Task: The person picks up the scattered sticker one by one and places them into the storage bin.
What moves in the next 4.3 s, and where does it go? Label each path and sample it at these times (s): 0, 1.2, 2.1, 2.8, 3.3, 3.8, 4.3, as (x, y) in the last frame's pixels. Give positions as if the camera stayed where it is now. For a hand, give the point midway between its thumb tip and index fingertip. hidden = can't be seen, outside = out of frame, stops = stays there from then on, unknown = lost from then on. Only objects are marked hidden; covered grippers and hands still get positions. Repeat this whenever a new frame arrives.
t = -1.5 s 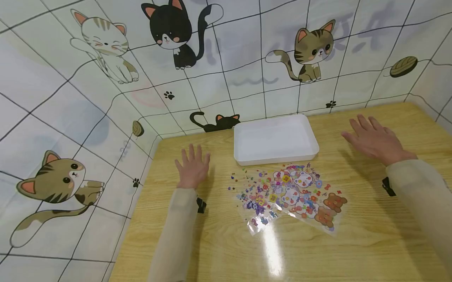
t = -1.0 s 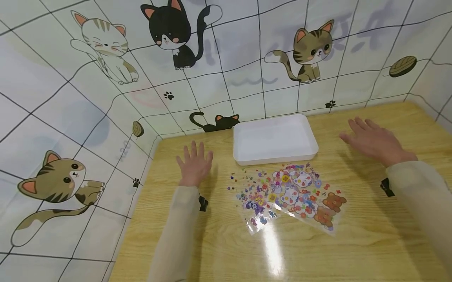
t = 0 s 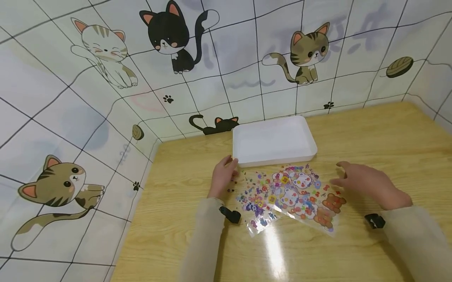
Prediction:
clear sticker sheet with brown bear and white bunny: (312, 187) (311, 187) (310, 187) (310, 186) (306, 186) (303, 185) (298, 183)
right hand: (336, 174) (331, 192) (329, 194) (332, 198) (329, 193) (326, 188) (325, 192)

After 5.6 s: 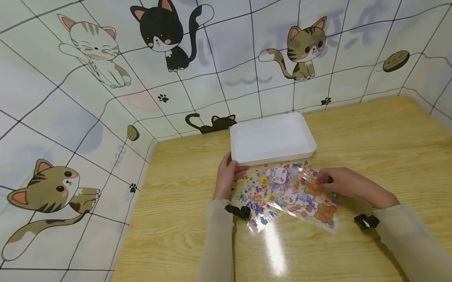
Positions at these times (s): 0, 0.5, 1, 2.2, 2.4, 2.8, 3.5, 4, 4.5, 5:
clear sticker sheet with brown bear and white bunny: (290, 179) (286, 173) (283, 174) (282, 179) (283, 178) (285, 180) (287, 182) (281, 171) (273, 157) (263, 140)
right hand: (322, 187) (321, 183) (317, 184) (319, 187) (320, 182) (322, 181) (321, 178) (318, 165) (310, 152) (299, 138)

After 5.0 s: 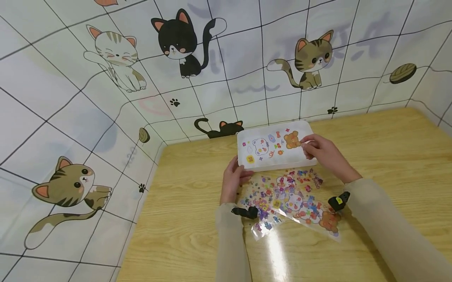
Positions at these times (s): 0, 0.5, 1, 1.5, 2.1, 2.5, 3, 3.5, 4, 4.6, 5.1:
clear sticker sheet with brown bear and white bunny: (270, 145) (267, 137) (268, 136) (271, 140) (270, 142) (269, 143) (268, 142) (267, 142) stops
right hand: (306, 144) (299, 137) (299, 136) (299, 137) (297, 138) (295, 141) (295, 142) (295, 142) (294, 144) stops

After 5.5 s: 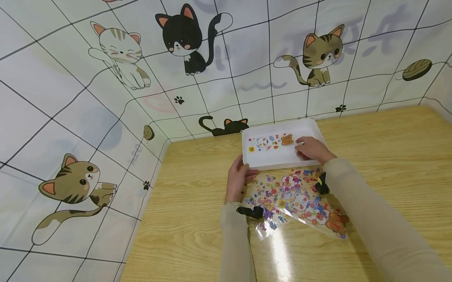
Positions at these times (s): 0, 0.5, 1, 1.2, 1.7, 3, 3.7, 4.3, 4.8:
right hand: (299, 145) (299, 145) (299, 144) (299, 142) (298, 139) (317, 161) (328, 182) (337, 198) (336, 208)

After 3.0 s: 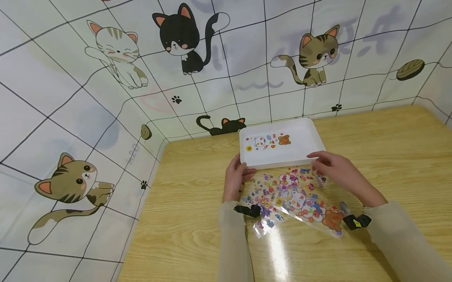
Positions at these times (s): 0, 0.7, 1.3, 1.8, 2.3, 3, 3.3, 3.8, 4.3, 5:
clear sticker sheet with brown bear and white bunny: (308, 206) (308, 206) (308, 206) (307, 206) (307, 206) (307, 205) (306, 208) (304, 202) (304, 198) (301, 191)
right hand: (313, 160) (323, 181) (333, 196) (332, 206) (333, 211) (331, 210) (330, 207) (330, 195) (332, 192) (330, 189)

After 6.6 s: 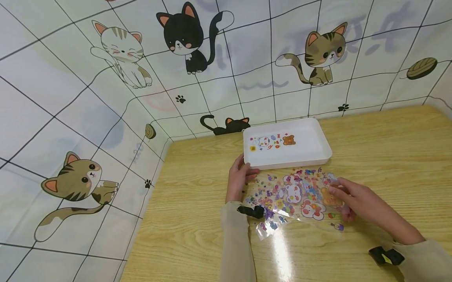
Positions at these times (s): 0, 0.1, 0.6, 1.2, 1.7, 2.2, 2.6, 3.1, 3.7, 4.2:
clear sticker sheet with brown bear and white bunny: (304, 195) (304, 195) (302, 202) (301, 199) (301, 201) (297, 201) (294, 200) (294, 186) (291, 168) (285, 153)
right hand: (333, 190) (333, 190) (330, 193) (337, 197) (337, 197) (330, 204) (329, 202) (330, 186) (330, 170) (320, 158)

